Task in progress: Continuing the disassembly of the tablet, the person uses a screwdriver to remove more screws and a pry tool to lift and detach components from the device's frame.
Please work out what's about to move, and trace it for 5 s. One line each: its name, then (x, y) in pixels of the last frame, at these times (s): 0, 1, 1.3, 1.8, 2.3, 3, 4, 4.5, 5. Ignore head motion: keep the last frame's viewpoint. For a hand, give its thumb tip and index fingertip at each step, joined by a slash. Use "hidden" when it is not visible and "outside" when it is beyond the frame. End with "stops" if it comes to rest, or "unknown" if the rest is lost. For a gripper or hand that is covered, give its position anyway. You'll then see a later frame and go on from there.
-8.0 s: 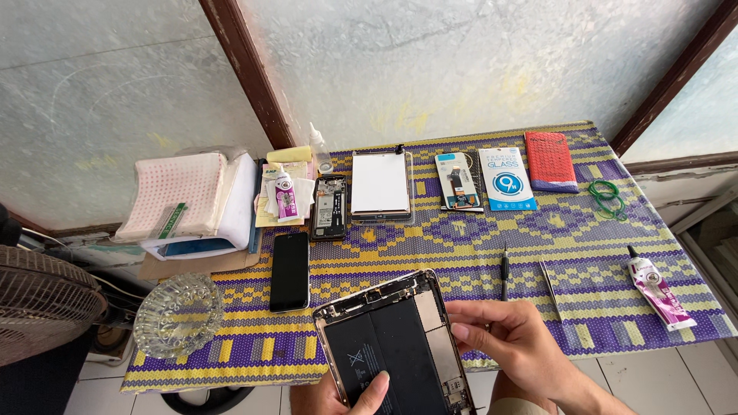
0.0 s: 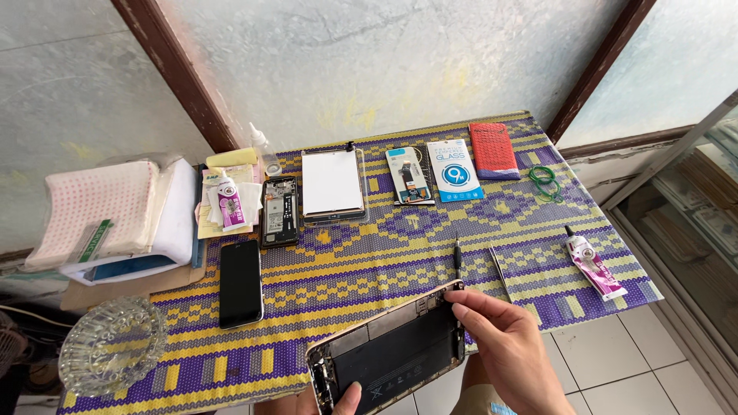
opened tablet with exposed battery: (390, 355) (391, 359) (395, 359) (396, 361) (386, 370) (384, 372) (385, 369) (388, 369) (372, 320)
left hand: outside/(358, 391) (352, 378)/(351, 365) (357, 382)/(357, 367) (361, 384)/(361, 393) (345, 379)/(355, 358) (342, 386)/(341, 365) (346, 380)/(354, 368) (319, 369)/(332, 336) (364, 347)/(359, 328)
right hand: (458, 314)/(445, 302) (458, 295)/(449, 295) (456, 301)/(445, 301) (428, 333)/(428, 315) (422, 345)/(416, 334) (440, 360)/(423, 345) (438, 354)/(422, 342) (427, 336)/(416, 337) (419, 320)/(409, 312)

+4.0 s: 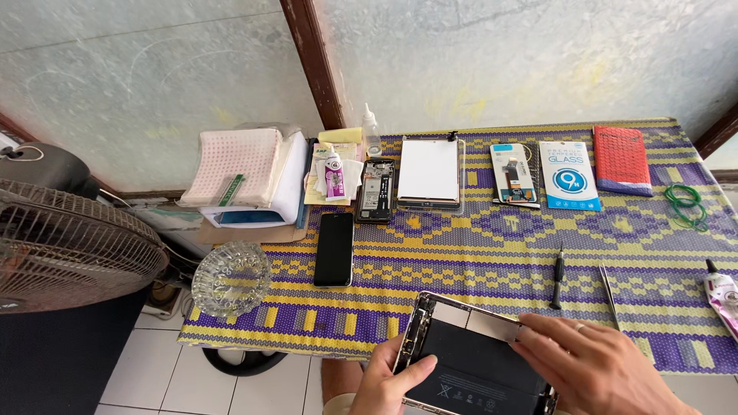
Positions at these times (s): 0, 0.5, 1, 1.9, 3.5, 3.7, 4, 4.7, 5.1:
opened tablet with exposed battery: (475, 361) (474, 362) (460, 312) (423, 281) hidden (415, 280) (422, 283) (405, 278) (406, 281)
keychain with red-brown leather fob: hidden hidden hidden hidden outside outside (669, 390) (492, 314) (512, 302)
left hand: (433, 360)/(440, 351) (407, 344)/(417, 317) (448, 335)/(443, 317) (412, 304)/(411, 286) unknown
right hand: (538, 361)/(520, 345) (522, 341)/(508, 340) (513, 323)/(501, 313) (696, 315)/(683, 327) outside (686, 389)/(687, 357) (520, 296)/(515, 331) (501, 308)/(485, 308) (490, 334)/(494, 336)

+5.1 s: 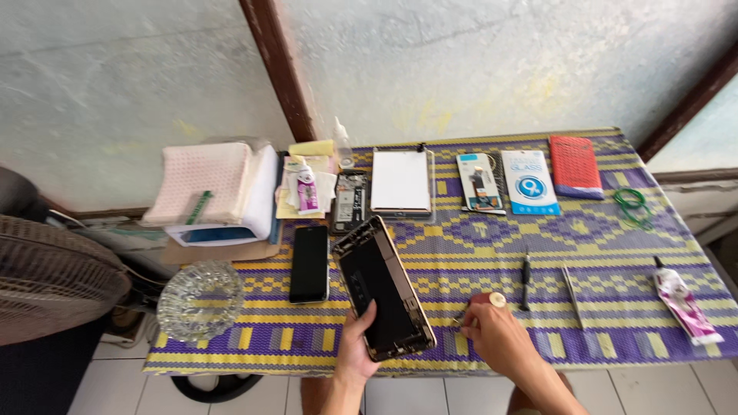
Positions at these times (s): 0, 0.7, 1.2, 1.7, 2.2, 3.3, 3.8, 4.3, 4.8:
opened tablet with exposed battery: (383, 288) (377, 303) (374, 303) (376, 301) (377, 297) (377, 302) (380, 303) (392, 289) (392, 290)
keychain with red-brown leather fob: (484, 302) (466, 318) (463, 385) (454, 339) (489, 306) hidden hidden (452, 329) (449, 316)
right hand: (465, 335)/(469, 337) (481, 316)/(474, 310) (433, 341)/(445, 352) (460, 318)/(462, 321) (526, 303)/(532, 318) (419, 344)/(428, 353) (419, 342)/(429, 353) (448, 302)/(445, 312) (449, 300)/(452, 313)

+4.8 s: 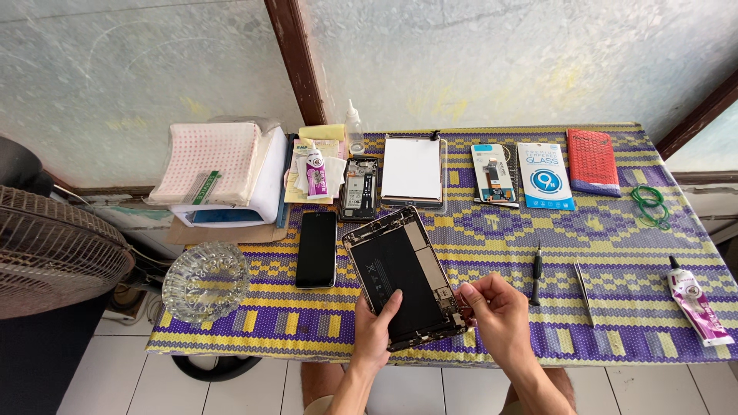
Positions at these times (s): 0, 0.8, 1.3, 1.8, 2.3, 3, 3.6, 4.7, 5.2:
opened tablet with exposed battery: (404, 279) (407, 278) (411, 281) (414, 284) (417, 285) (401, 283) (250, 404) outside (281, 379)
keychain with red-brown leather fob: (464, 308) (572, 285) (635, 271) stops
left hand: (400, 299)/(392, 280) (404, 298)/(397, 286) (407, 302)/(399, 282) (410, 306)/(402, 286) (412, 308)/(406, 289) (399, 305)/(395, 292) outside outside (284, 403)/(268, 398)
right hand: (464, 292)/(466, 305) (593, 243)/(600, 247) (482, 305)/(471, 304) (467, 310)/(469, 312) (464, 314)/(474, 315) (467, 281)/(464, 281) (310, 315)/(312, 323) (278, 297)/(287, 305) (348, 308)/(357, 337)

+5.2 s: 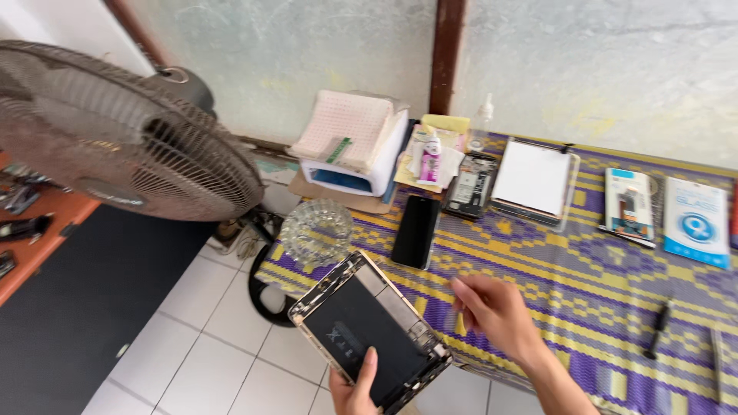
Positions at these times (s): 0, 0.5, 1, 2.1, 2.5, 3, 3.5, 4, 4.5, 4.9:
opened tablet with exposed battery: (369, 334) (509, 323) (519, 334) (530, 341) (511, 328) (565, 321) (559, 319) (557, 321) stops
left hand: (370, 356)/(354, 347) (510, 358)/(480, 324) (516, 373)/(469, 331) (512, 373)/(480, 341) (525, 365)/(497, 337) (528, 319)/(514, 302) (529, 319)/(527, 321) (528, 321)/(527, 322) (520, 313)/(522, 309) (525, 313)/(525, 310)
right hand: (456, 289)/(457, 319) (611, 366)/(597, 342) (657, 401)/(640, 382) outside/(649, 413) (609, 365)/(590, 344) (649, 310)/(626, 290) (626, 301)/(626, 295) (624, 304)/(620, 293) (622, 304)/(612, 294) (621, 306)/(614, 296)

